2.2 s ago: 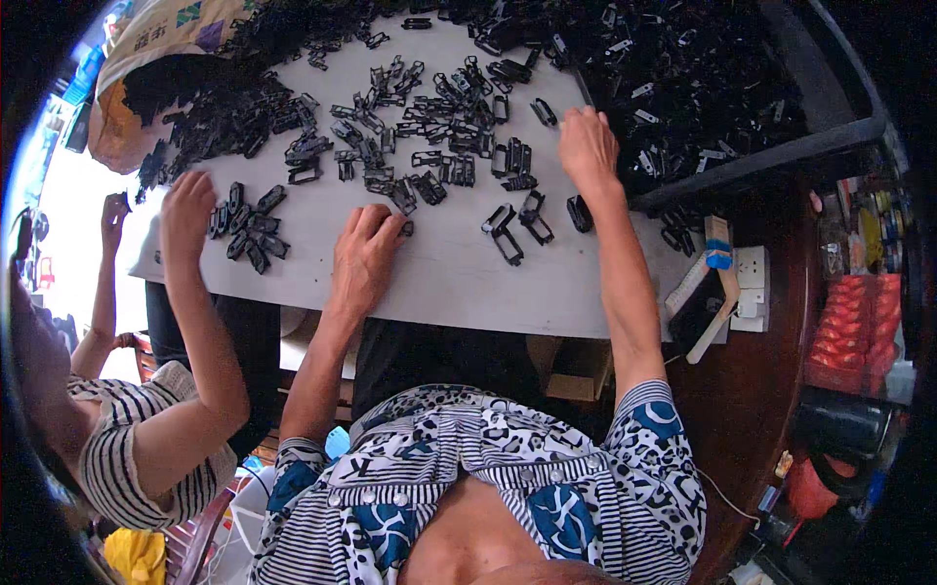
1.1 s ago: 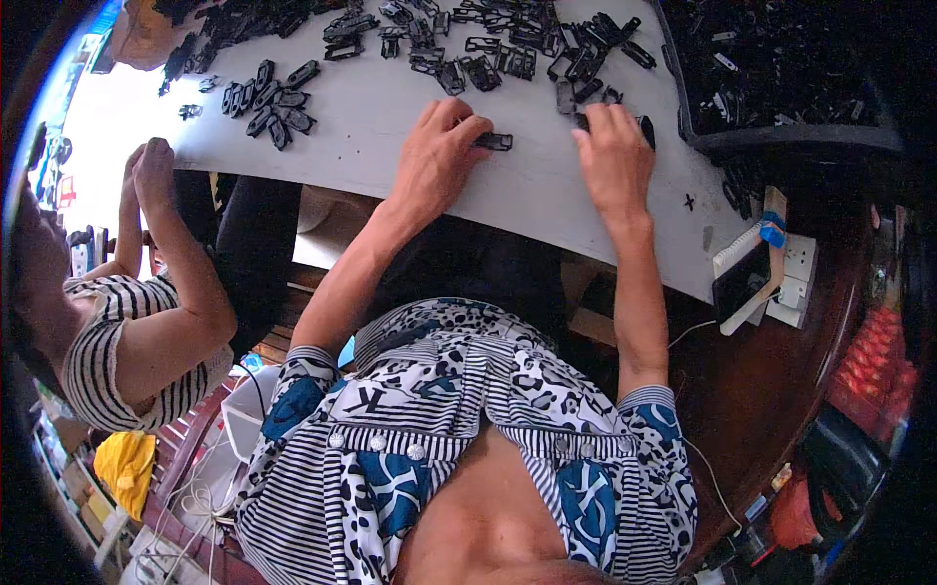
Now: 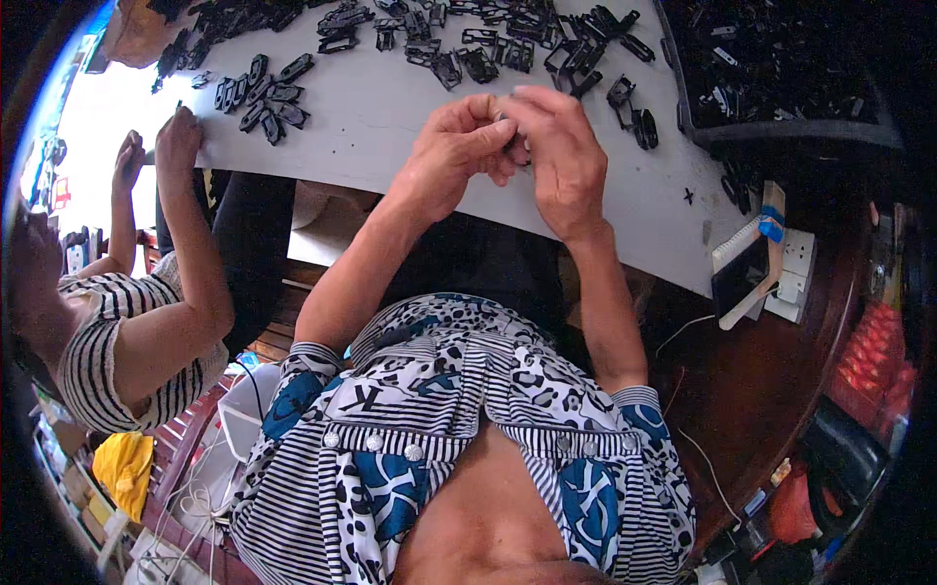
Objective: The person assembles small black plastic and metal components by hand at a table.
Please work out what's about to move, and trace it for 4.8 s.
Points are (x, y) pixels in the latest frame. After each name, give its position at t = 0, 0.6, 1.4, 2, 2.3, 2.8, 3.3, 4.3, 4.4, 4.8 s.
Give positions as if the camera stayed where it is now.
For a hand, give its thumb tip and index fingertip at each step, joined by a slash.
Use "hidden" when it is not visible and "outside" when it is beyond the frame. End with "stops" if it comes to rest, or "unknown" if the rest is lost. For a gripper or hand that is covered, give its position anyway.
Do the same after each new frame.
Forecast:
black buckle inner frame: hidden hidden hidden (440, 36) (464, 51) (514, 85) (519, 116) (507, 112) (512, 111) (519, 123)
black buckle shell: hidden hidden hidden (535, 40) (550, 51) (569, 93) (557, 93) (527, 124) hidden hidden
left hand: (509, 115)/(517, 126) (487, 165)/(496, 130) (477, 152)/(487, 115) (426, 56)/(442, 31) (504, 77)/(519, 39) (512, 108)/(508, 86) (499, 135)/(507, 105) (502, 140)/(509, 105) (502, 142)/(511, 106) (492, 128)/(514, 101)
right hand: (540, 124)/(530, 94) (538, 169)/(543, 138) (532, 175)/(532, 158) (555, 46)/(544, 18) (557, 64)/(558, 45) (609, 94)/(610, 77) (579, 95)/(556, 74) (543, 132)/(539, 117) (541, 132)/(537, 123) (548, 135)/(548, 129)

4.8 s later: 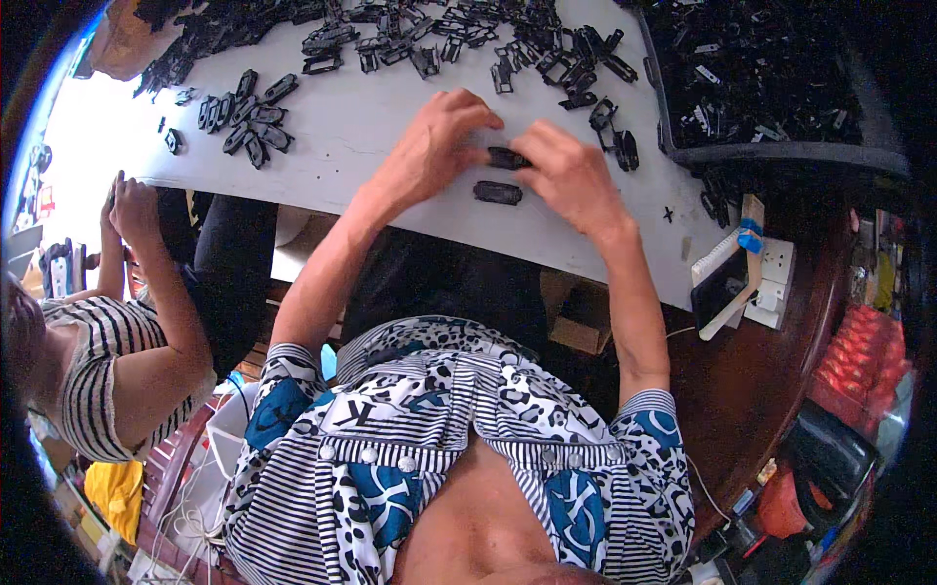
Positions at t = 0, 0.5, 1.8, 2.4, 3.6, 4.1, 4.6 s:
black buckle inner frame: hidden (526, 104) (493, 108) (516, 120) (507, 121) stops
black buckle shell: hidden hidden (582, 117) (581, 105) (565, 132) (541, 109) (528, 130)
left hand: (477, 153)/(499, 126) (496, 104)/(506, 94) (471, 119)/(481, 90) (497, 133)/(510, 113) (508, 133)/(512, 106) (499, 122)/(502, 101) (491, 136)/(500, 110)
right hand: (532, 160)/(532, 154) (596, 106)/(594, 95) (578, 130)/(589, 123) (595, 111)/(591, 100) (566, 139)/(568, 126) (535, 124)/(546, 94) (524, 141)/(529, 118)

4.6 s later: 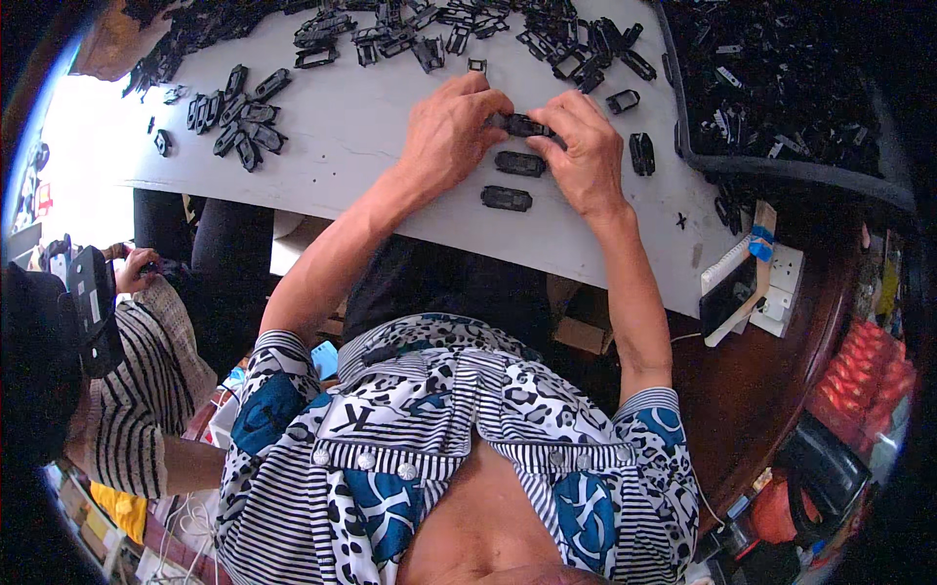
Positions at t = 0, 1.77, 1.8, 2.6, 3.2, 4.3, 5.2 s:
black buckle inner frame: (512, 124) (533, 149) stops
black buckle inner frame: (477, 67) (527, 100) (526, 100) (539, 140) stops
black buckle shell: (622, 101) (547, 101) (546, 101) hidden hidden hidden hidden
black buckle inner frame: hidden hidden hidden hidden (558, 70) (534, 52) (524, 92)
black buckle shell: hidden hidden hidden hidden (600, 89) (600, 97) (550, 96)
left hand: (496, 134)/(506, 105) (511, 114)/(519, 82) (512, 114)/(519, 82) (509, 91)/(536, 82) (536, 73)/(544, 57) (526, 70)/(529, 46) (514, 108)/(522, 78)
right hand: (531, 139)/(537, 116) (543, 112)/(544, 87) (542, 112)/(543, 87) (602, 136)/(602, 120) (627, 95)/(618, 90) (612, 80)/(592, 59) (543, 111)/(550, 85)

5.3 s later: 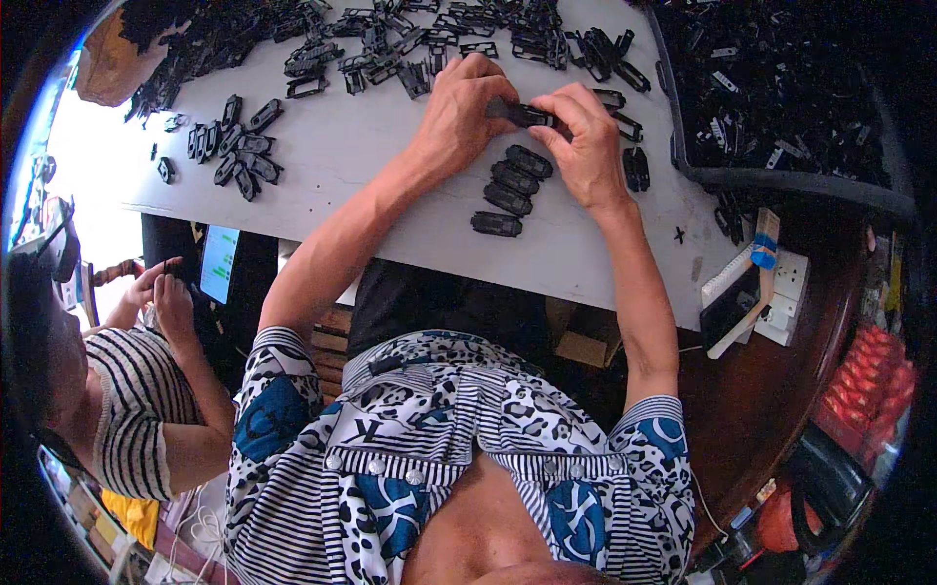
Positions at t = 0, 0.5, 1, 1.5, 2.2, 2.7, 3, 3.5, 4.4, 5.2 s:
black buckle inner frame: (514, 113) (523, 117) (537, 145) stops
black buckle inner frame: hidden hidden (417, 88) (457, 80) (521, 73) (530, 89) (537, 84) (538, 103) (544, 106) (536, 104)
black buckle shell: (608, 98) (608, 98) (600, 101) (601, 98) (580, 105) (588, 105) (577, 110) (588, 106) (582, 110) (553, 109)
left hand: (505, 126)/(511, 96) (507, 130)/(517, 97) (397, 91)/(411, 72) (438, 59)/(448, 31) (516, 73)/(537, 56) (526, 75)/(534, 75) (534, 92)/(519, 71) (531, 92)/(528, 84) (531, 110)/(541, 88) (517, 114)/(531, 86)
right hand: (530, 132)/(536, 105) (535, 134)/(537, 111) (595, 115)/(597, 94) (606, 108)/(609, 83) (569, 104)/(574, 72) (602, 113)/(580, 97) (586, 118)/(587, 106) (584, 120)/(597, 98) (575, 127)/(585, 103) (548, 119)/(555, 102)

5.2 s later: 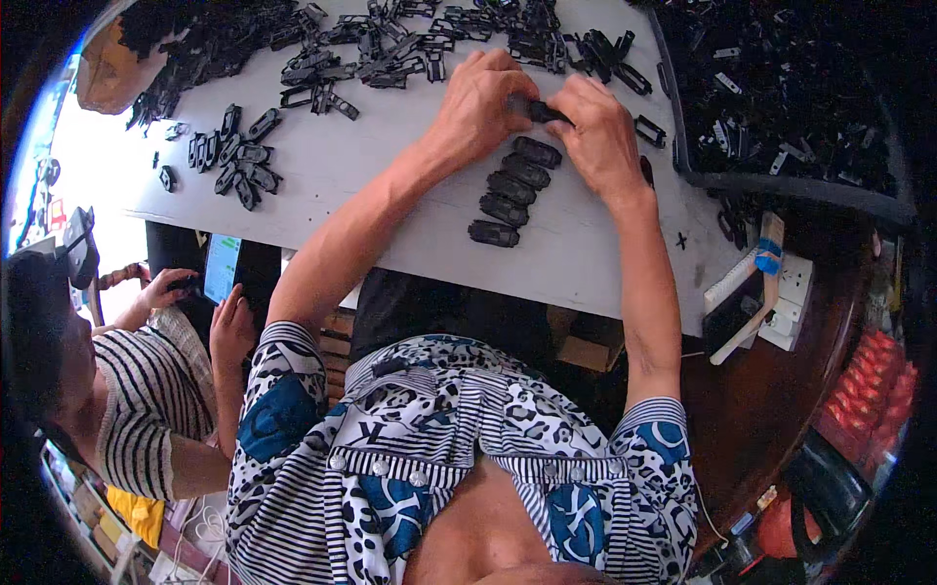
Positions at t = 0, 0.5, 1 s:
black buckle inner frame: (536, 110) (548, 136) (548, 136)
black buckle inner frame: hidden (455, 58) (532, 93)
black buckle shell: (650, 132) (646, 117) (625, 119)
left hand: (518, 120)/(531, 91) (451, 68)/(438, 46) (527, 90)/(526, 73)
right hand: (549, 124)/(555, 107) (622, 118)/(627, 98) (617, 124)/(618, 102)

